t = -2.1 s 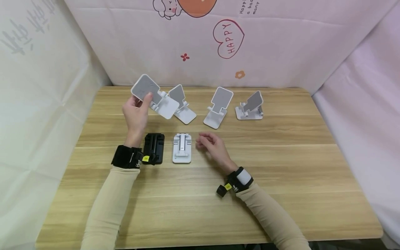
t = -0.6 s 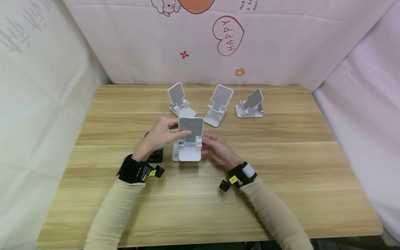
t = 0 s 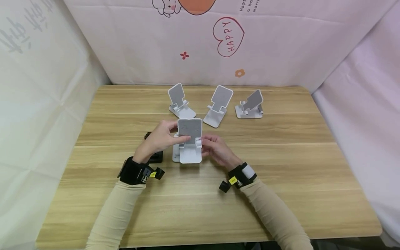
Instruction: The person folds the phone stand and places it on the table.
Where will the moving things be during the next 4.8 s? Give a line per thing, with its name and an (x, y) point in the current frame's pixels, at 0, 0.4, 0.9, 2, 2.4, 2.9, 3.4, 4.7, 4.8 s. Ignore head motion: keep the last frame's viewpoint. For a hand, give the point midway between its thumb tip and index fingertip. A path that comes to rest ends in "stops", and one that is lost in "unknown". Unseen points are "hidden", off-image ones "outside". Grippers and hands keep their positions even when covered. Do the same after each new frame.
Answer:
left hand: (194, 133) (193, 135) (192, 134) (192, 131) (192, 130) (194, 123) (194, 126) stops

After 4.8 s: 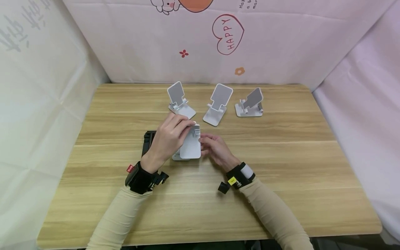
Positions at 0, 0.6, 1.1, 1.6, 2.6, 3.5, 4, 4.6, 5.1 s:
white folding phone stand: (191, 141) (196, 139) (198, 136) (198, 134) (199, 132) (201, 131) (200, 132) stops
left hand: (196, 125) (201, 130) (203, 135) (204, 140) (199, 132) (193, 122) (197, 127) stops
right hand: (202, 138) (204, 135) (207, 134) (209, 133) (209, 131) (213, 128) (213, 128) (212, 129) (210, 130)

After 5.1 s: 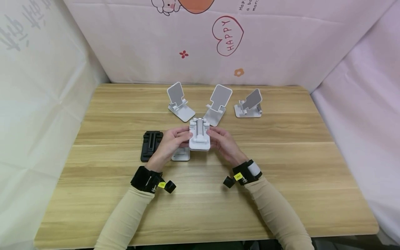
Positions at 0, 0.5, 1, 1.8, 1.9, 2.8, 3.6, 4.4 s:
white folding phone stand: (199, 135) (199, 135) (199, 136) (203, 140) (203, 141) (202, 144) (205, 148) (205, 148)
left hand: (196, 130) (195, 131) (195, 132) (189, 125) (189, 125) (188, 126) (177, 113) (172, 90)
right hand: (210, 130) (209, 131) (209, 131) (213, 135) (213, 136) (213, 141) (216, 141) (219, 140)

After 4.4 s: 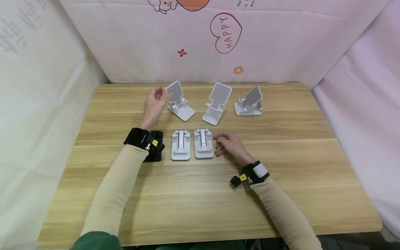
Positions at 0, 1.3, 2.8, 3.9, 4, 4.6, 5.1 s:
white folding phone stand: (179, 101) (176, 99) (193, 123) (196, 133) (196, 133) (196, 135) (195, 136)
left hand: (171, 90) (174, 89) (195, 109) (200, 119) (201, 120) (200, 127) (200, 128)
right hand: (219, 139) (224, 129) (211, 129) (206, 134) (206, 134) stops

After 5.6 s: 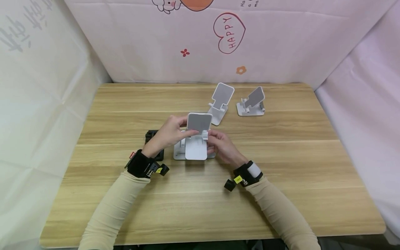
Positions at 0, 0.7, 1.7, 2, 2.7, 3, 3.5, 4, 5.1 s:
left hand: (203, 128) (202, 126) (206, 119) (203, 118) (206, 124) (207, 130) (208, 135) (208, 140) (195, 122)
right hand: (208, 136) (206, 138) (207, 138) (207, 138) (210, 132) (213, 130) stops

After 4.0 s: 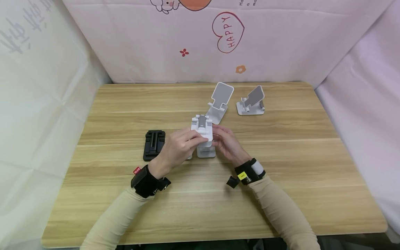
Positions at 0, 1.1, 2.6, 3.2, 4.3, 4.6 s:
white folding phone stand: (202, 131) (201, 131) (202, 132) (203, 133) (226, 138) (226, 141)
left hand: (207, 140) (195, 121) (199, 129) (199, 130) (194, 128) (195, 130)
right hand: (214, 128) (214, 129) (213, 129) (213, 130) (236, 135) (235, 136)

